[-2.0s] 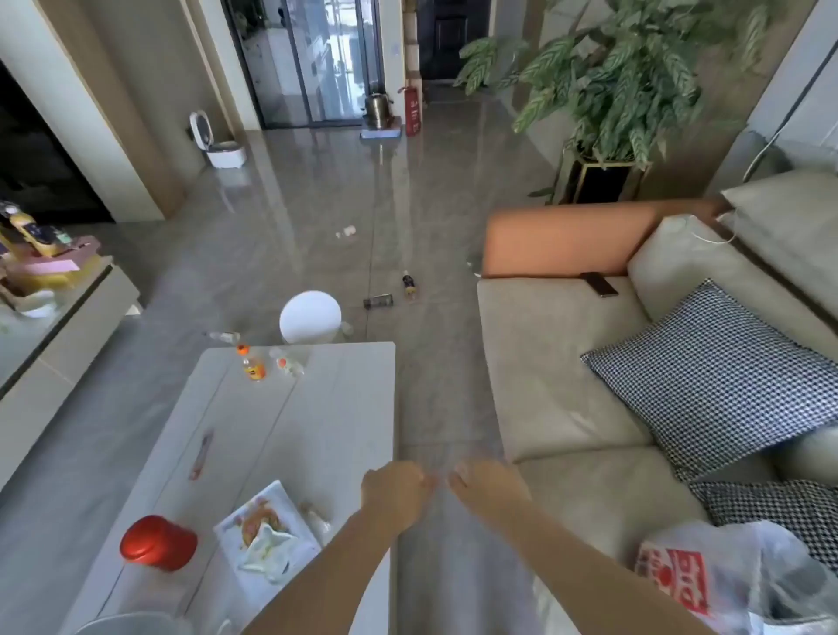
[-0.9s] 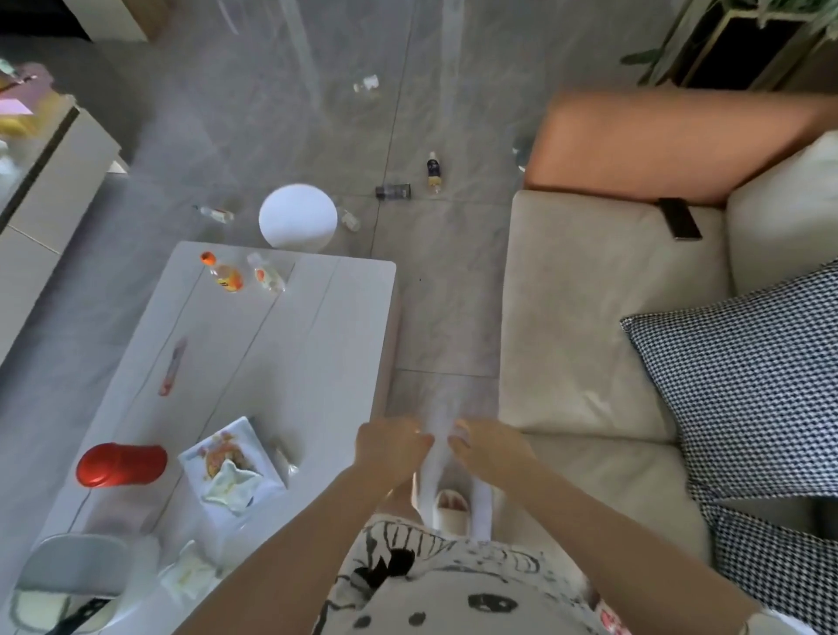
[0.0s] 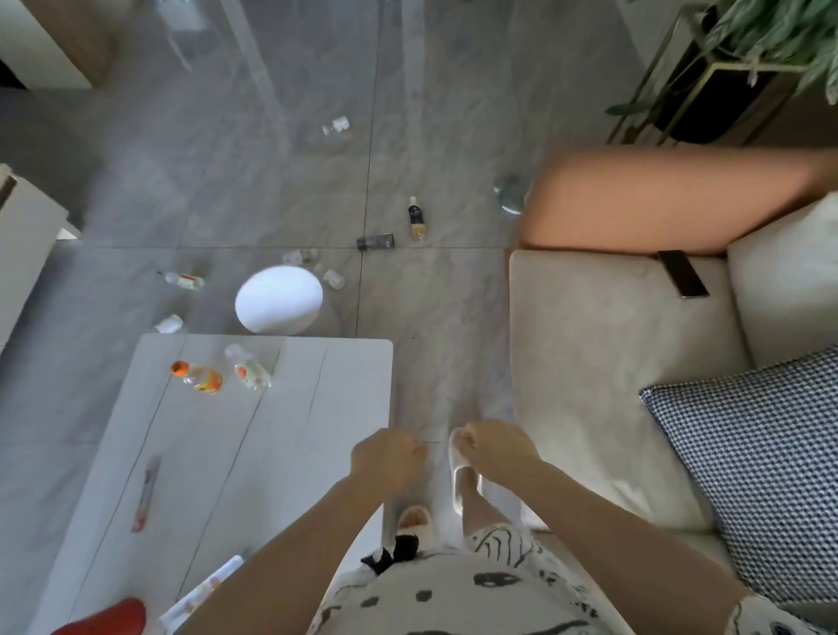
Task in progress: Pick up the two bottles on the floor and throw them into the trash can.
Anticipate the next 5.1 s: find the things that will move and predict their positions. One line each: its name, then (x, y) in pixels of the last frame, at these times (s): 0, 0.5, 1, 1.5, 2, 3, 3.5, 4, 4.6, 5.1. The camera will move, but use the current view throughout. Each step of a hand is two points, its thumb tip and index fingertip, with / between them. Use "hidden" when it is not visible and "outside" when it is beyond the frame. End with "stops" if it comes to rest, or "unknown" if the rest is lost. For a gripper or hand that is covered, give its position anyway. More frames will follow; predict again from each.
left hand: (415, 440)/(410, 451) (463, 331)/(455, 344) (463, 258)/(449, 274) (439, 188)/(431, 202) (438, 140)/(430, 153) (378, 92)/(377, 113) (374, 99)/(380, 111) (365, 168)/(363, 181) (374, 225)/(365, 238) (377, 227)/(360, 242)
right hand: (458, 433)/(471, 450) (498, 325)/(505, 338) (484, 256)/(492, 268) (468, 192)/(473, 205) (470, 134)/(476, 143) (406, 82)/(414, 72) (389, 94)/(391, 105) (388, 156)/(391, 159) (402, 201)/(407, 199) (394, 210)/(398, 201)

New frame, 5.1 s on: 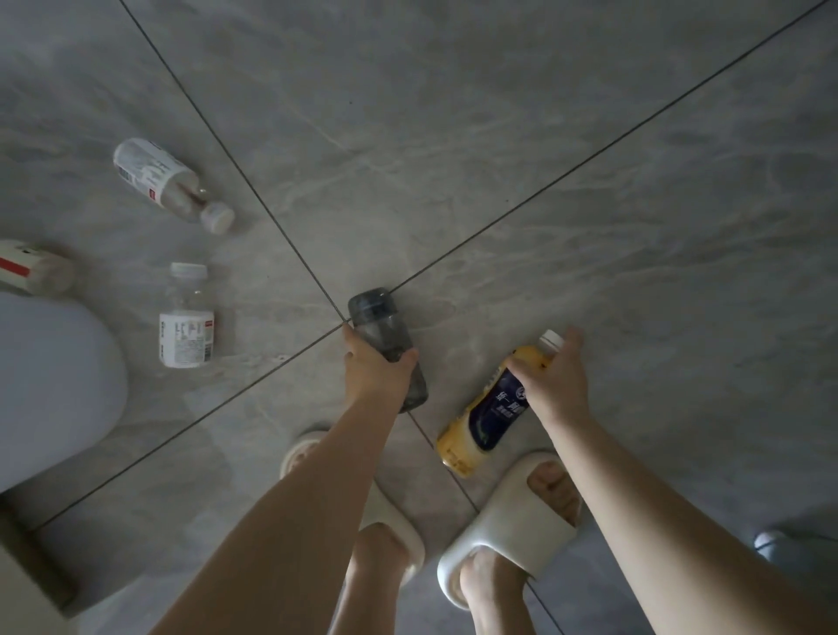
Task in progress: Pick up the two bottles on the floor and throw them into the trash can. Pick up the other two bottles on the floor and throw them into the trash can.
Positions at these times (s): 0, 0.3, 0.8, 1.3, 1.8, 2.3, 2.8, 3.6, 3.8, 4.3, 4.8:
dark grey transparent bottle: (389, 348) (384, 347) (57, 293) outside outside outside outside outside outside hidden hidden
yellow bottle with navy label: (499, 406) (494, 375) (241, 147) hidden outside outside outside outside outside outside hidden
left hand: (413, 349)/(347, 320) (404, 335)/(346, 322) outside unknown
right hand: (506, 355)/(560, 327) (511, 323)/(581, 275) unknown

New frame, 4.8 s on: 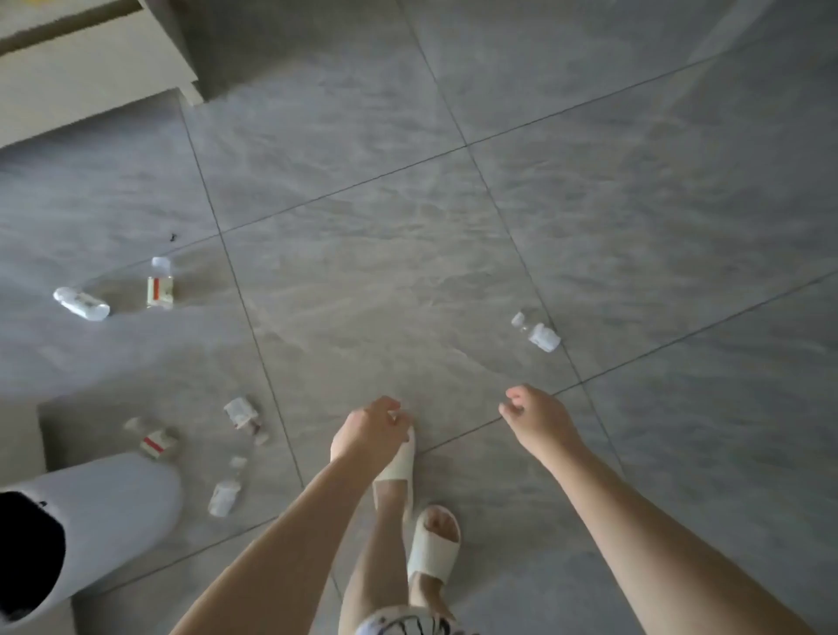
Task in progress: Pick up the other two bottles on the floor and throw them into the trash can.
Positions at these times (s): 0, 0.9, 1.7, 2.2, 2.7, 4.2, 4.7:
small clear bottle with white label: (537, 333) (537, 333) (510, 330) (458, 293) (338, 328) (237, 362) (204, 370)
small clear bottle with white label: (246, 419) (246, 419) (246, 419) (246, 419) (246, 419) (254, 410) (212, 417)
left hand: (408, 410)/(399, 402) (481, 307)/(478, 309) (460, 314)/(456, 315) (422, 299)/(418, 303) (283, 373)/(285, 381) (236, 413)/(231, 420) (175, 409)/(186, 426)
right hand: (502, 401)/(507, 391) (533, 313)/(539, 308) (503, 319)/(511, 311) (452, 287)/(458, 276) (318, 326)/(321, 295) (202, 380)/(205, 362) (163, 393)/(169, 380)

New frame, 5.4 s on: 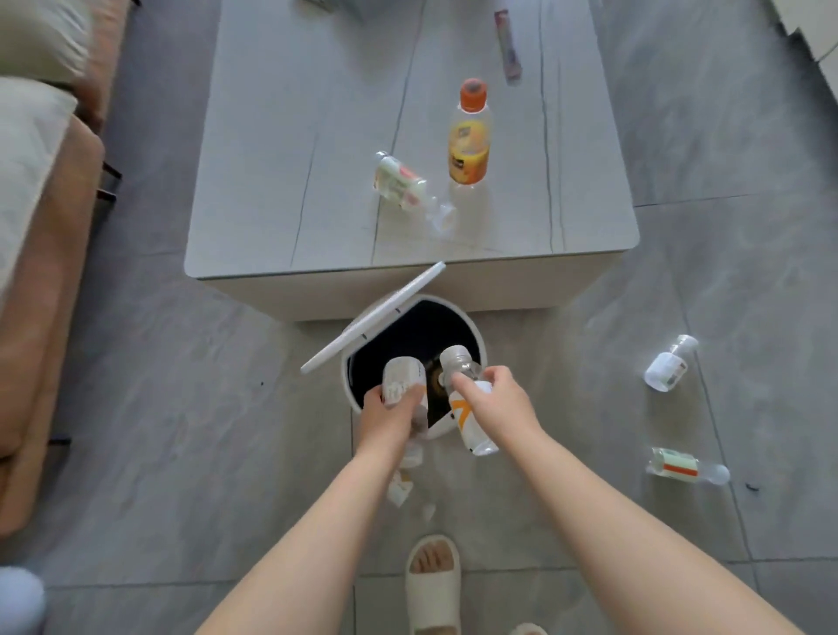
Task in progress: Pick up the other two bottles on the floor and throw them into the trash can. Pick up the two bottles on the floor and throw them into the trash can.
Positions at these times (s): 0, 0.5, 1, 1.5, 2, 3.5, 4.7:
small clear bottle with white label: (469, 399) (397, 364) (397, 364) (397, 364) (397, 364) (397, 364) hidden
small clear bottle with white label: (405, 390) (388, 372) (395, 406) stops
small clear bottle with white label: (406, 495) (406, 495) (406, 495) (406, 495) (400, 492) (403, 469) hidden
small bottle with red-striped pale green label: (482, 418) (482, 418) (482, 418) (482, 418) (479, 419) (500, 419) (455, 371)
left hand: (425, 381)/(401, 390) (395, 381)/(373, 367) (401, 465)/(398, 458) (415, 503)/(393, 497) (413, 487)/(383, 488) (402, 441)/(398, 457) (502, 434)/(478, 414)
right hand: (457, 372)/(480, 368) (434, 380)/(442, 359) (460, 445)/(458, 435) (483, 474)/(487, 468) (469, 435)/(483, 433) (510, 411)/(510, 413) (564, 432)/(565, 407)

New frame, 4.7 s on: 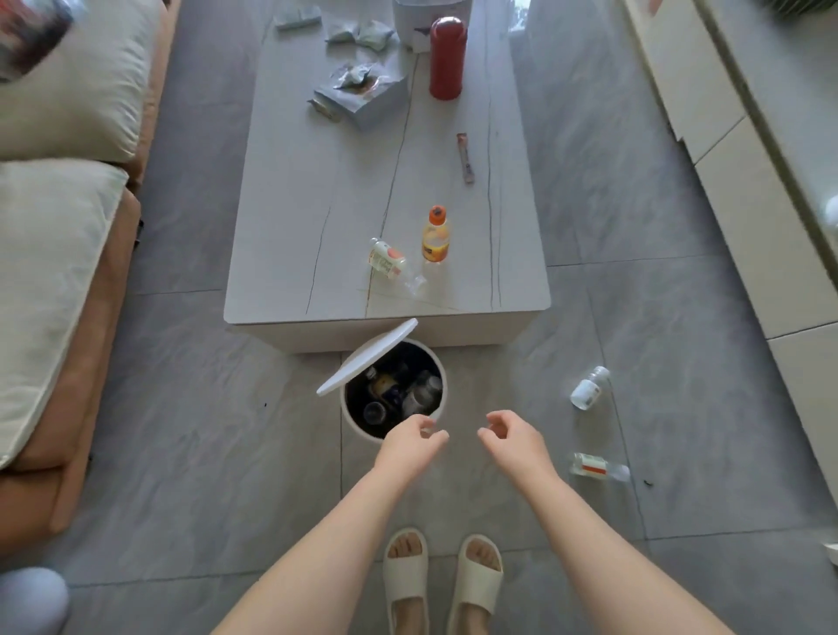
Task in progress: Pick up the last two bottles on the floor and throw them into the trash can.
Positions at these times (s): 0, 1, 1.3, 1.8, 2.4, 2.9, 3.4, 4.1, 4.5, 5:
small clear bottle with white label: (591, 388) (591, 388) (591, 388) (591, 388) (591, 388) (588, 388) (605, 400) (634, 376) (543, 407) (413, 430)
small bottle with red-striped pale green label: (600, 467) (600, 467) (600, 467) (600, 467) (599, 467) (578, 467) (609, 456) (714, 371) (632, 346) (468, 383)
left hand: (446, 430)/(435, 420) (791, 544)/(753, 532) (780, 501)/(745, 494) (675, 423)/(658, 424) (613, 417)/(594, 401) (596, 404)/(578, 389) (614, 408)/(599, 404) (650, 373)/(630, 387) (559, 405)/(550, 425) (412, 432)/(408, 449)
right hand: (481, 429)/(486, 416) outside outside (725, 477)/(716, 481) (629, 455)/(631, 471) (608, 447)/(618, 462) (636, 440)/(640, 443) (743, 377)/(761, 379) (657, 358)/(667, 365) (486, 386)/(494, 390)

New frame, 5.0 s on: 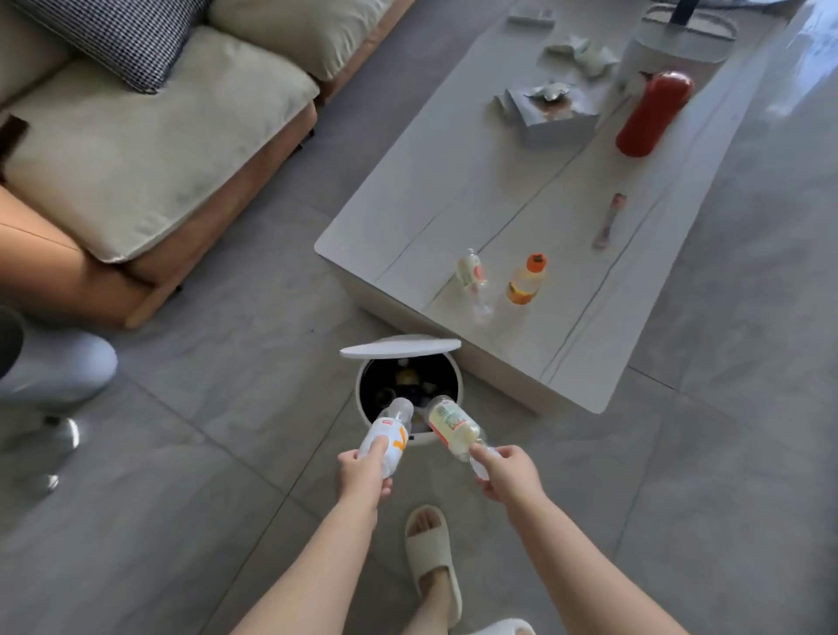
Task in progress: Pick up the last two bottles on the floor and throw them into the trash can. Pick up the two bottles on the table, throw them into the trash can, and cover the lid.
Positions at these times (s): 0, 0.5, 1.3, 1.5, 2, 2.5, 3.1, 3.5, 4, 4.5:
small clear bottle with white label: (388, 437) (380, 402) (384, 378) stops
small bottle with red-striped pale green label: (458, 432) (428, 380) stops
clear bottle with peach picture label: (474, 280) (474, 280) (474, 280) (474, 280) (474, 280) (471, 279) (473, 285) (485, 329) (428, 422) (382, 405)
orange-capped juice bottle: (526, 281) (526, 281) (526, 281) (526, 281) (526, 281) (526, 276) (528, 278) (537, 311) (475, 399) (423, 397)
left hand: (382, 439)/(373, 450) (376, 398)/(366, 401) (424, 388)/(418, 387) (453, 362)/(448, 359) (492, 299)/(483, 305) (490, 290)/(460, 295) (488, 303)/(476, 314) (496, 342)/(494, 356) (422, 441)/(426, 457) (388, 422)/(386, 428)
right hand: (471, 446)/(479, 455) (437, 390)/(442, 404) (466, 379)/(472, 373) (503, 349)/(511, 344) (538, 260)/(552, 241) (528, 260)/(524, 244) (526, 266)/(533, 256) (551, 306)/(565, 321) (484, 418)/(498, 428) (432, 413)/(434, 426)

